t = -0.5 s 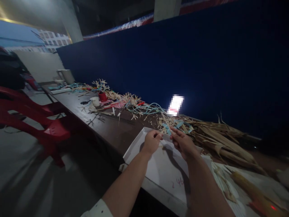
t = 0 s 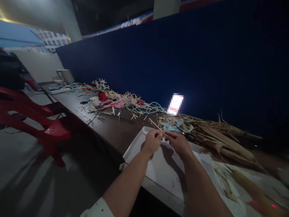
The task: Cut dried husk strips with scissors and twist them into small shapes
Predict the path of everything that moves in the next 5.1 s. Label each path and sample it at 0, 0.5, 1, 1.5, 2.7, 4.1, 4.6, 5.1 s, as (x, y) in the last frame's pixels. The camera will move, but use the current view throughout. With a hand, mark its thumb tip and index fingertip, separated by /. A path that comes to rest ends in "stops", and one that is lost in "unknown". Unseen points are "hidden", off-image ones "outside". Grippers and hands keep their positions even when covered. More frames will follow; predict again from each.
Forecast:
small dried husk strip: (163, 134) (162, 135) (164, 136) (163, 136) (162, 137) (152, 138) stops
left hand: (161, 134)/(162, 137) (161, 134)/(162, 137) (162, 134)/(164, 138) (161, 135)/(162, 138) (161, 135)/(162, 138) (149, 138)/(148, 139) (164, 149)/(161, 149) (162, 150)/(163, 150)

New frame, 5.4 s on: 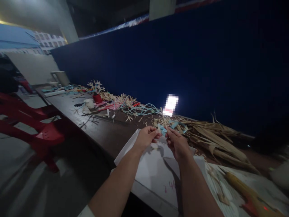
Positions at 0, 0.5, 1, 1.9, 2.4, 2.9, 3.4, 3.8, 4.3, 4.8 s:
thin pale stick: (164, 119) (157, 125) (157, 124) (153, 125) (155, 124) (160, 123) (155, 125) (166, 124) (160, 124) (180, 119)
small dried husk strip: (159, 131) (160, 133) (160, 133) (159, 132) (158, 131) (155, 132) (158, 133) (155, 132) (157, 133) (146, 141)
left hand: (159, 131)/(158, 132) (160, 133)/(159, 133) (160, 133)/(160, 134) (157, 132)/(157, 136) (156, 131)/(157, 134) (155, 131)/(155, 134) (158, 133)/(157, 136) (156, 133)/(156, 136) (157, 133)/(157, 136) (142, 140)/(143, 143)
right hand: (167, 130)/(165, 127) (162, 134)/(161, 130) (163, 134)/(162, 130) (162, 134)/(158, 129) (161, 133)/(161, 128) (163, 134)/(162, 126) (161, 134)/(160, 131) (168, 132)/(168, 127) (164, 132)/(165, 129) (177, 129)/(179, 125)

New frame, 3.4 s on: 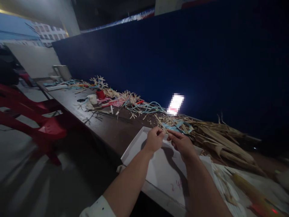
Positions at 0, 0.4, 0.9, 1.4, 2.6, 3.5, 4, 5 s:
thin pale stick: (161, 124) (173, 123) (167, 123) (188, 118) (170, 124) (175, 126) (171, 125) (169, 127)
small dried husk strip: (165, 131) (162, 131) (163, 132) (152, 140) hidden hidden hidden hidden
left hand: (164, 132)/(163, 134) (162, 131)/(162, 134) (164, 132)/(163, 135) (148, 138)/(149, 141) (162, 137)/(163, 136) (168, 136)/(167, 138) (165, 136)/(165, 136) (165, 138)/(164, 139)
right hand: (168, 133)/(166, 130) (175, 131)/(175, 126) (172, 131)/(171, 128) (185, 128)/(186, 125) (171, 130)/(169, 133) (170, 133)/(170, 132) (167, 134)/(168, 134) (166, 135)/(167, 135)

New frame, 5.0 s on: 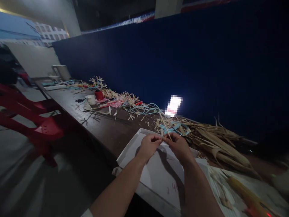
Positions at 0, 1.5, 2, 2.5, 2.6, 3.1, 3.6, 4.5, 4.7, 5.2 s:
thin pale stick: (166, 129) (152, 131) (154, 129) (153, 130) (153, 130) (153, 130) (151, 127) (152, 129) (170, 126) (152, 128)
small dried husk strip: (162, 139) (159, 139) (160, 139) (160, 139) (160, 139) (160, 138) (159, 137) stops
left hand: (162, 140)/(161, 141) (158, 138)/(159, 139) (159, 137)/(161, 138) (158, 139)/(160, 141) (158, 138)/(159, 141) (160, 137)/(159, 141) (158, 137)/(157, 141) stops
right hand: (163, 136)/(164, 137) (160, 140)/(158, 136) (163, 139)/(160, 135) (161, 140)/(159, 136) (161, 139)/(159, 136) (161, 139)/(159, 136) (163, 137)/(159, 133) (162, 137)/(159, 134) (169, 133)/(169, 129) (160, 137)/(158, 134)

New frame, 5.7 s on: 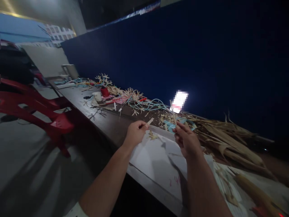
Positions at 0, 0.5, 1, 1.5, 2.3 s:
thin pale stick: (174, 117) (155, 122) (166, 118) (159, 121) (153, 124)
small dried husk strip: (149, 122) (160, 132) (159, 130) (162, 130) (158, 133)
left hand: (148, 125)/(149, 128) (159, 132)/(160, 135) (157, 132)/(158, 135) stops
right hand: (176, 126)/(175, 121) (162, 133)/(158, 130) (171, 129)/(169, 122) (167, 130)/(165, 126) (161, 133)/(158, 128)

